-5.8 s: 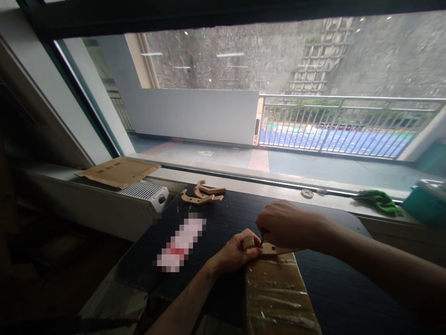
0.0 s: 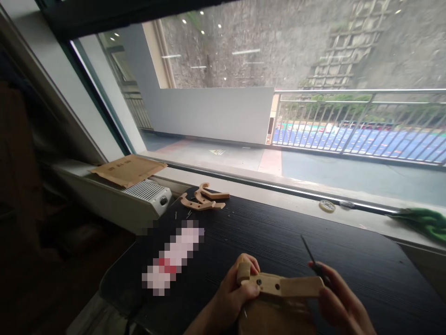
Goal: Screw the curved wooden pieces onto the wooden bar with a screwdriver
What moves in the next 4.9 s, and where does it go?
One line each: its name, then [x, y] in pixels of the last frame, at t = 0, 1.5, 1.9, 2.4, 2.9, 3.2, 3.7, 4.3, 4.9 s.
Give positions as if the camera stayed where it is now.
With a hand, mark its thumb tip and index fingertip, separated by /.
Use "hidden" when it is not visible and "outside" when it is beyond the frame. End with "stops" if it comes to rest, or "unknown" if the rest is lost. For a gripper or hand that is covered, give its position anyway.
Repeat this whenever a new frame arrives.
black-handled screwdriver: [314, 263] [279, 278] [268, 271] [263, 264] [267, 269] [270, 266] [265, 266] [266, 267] [269, 271]
left hand: [255, 293]/[254, 279] [256, 293]/[254, 282] [256, 293]/[253, 280] [257, 293]/[255, 280] [263, 295]/[259, 286] stops
right hand: [332, 278]/[320, 264] [275, 274]/[278, 279] [268, 266]/[272, 274] [261, 255]/[265, 261] [267, 260]/[269, 266] [269, 260]/[272, 266] [264, 259]/[267, 265] [266, 265]/[268, 264] [270, 274]/[269, 269]

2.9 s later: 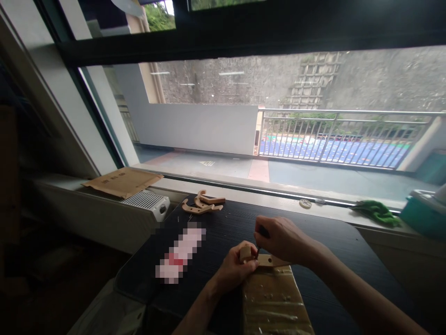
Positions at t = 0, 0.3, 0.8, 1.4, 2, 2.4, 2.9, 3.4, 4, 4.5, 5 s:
right hand: [260, 234]/[262, 238] [261, 234]/[263, 238] [258, 233]/[260, 238] [259, 236]/[261, 237] [262, 240]/[262, 239] [259, 240]/[261, 239] [259, 236]/[261, 237] [256, 240]/[259, 232] [257, 239]/[258, 229] [256, 237]/[256, 227] [253, 235]/[254, 225]

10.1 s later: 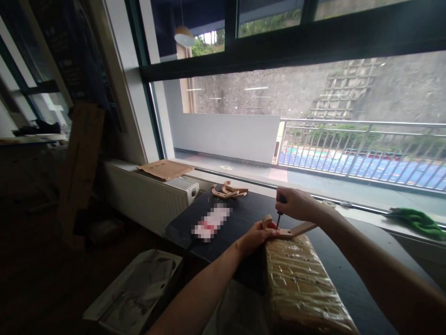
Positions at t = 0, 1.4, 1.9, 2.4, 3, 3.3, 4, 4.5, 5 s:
right hand: [274, 205]/[279, 205] [281, 205]/[282, 206] [280, 204]/[280, 204] [282, 203]/[282, 204] [283, 205]/[283, 206] [281, 206]/[281, 207] [279, 206]/[280, 207] [285, 207]/[286, 208] [284, 209]/[284, 209]

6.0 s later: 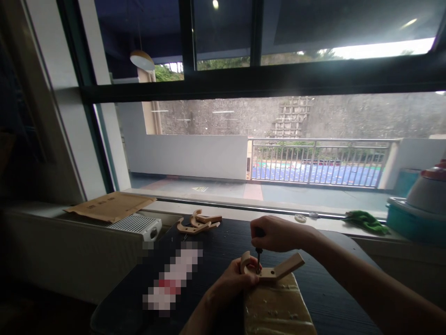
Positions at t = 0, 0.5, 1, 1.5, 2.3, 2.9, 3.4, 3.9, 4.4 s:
right hand: [257, 244]/[257, 245] [256, 246]/[257, 246] [255, 243]/[257, 242] [256, 245]/[257, 244] [262, 252]/[260, 247] [261, 249]/[260, 246] [259, 249]/[260, 245] [258, 248]/[260, 245] [260, 245]/[261, 244]

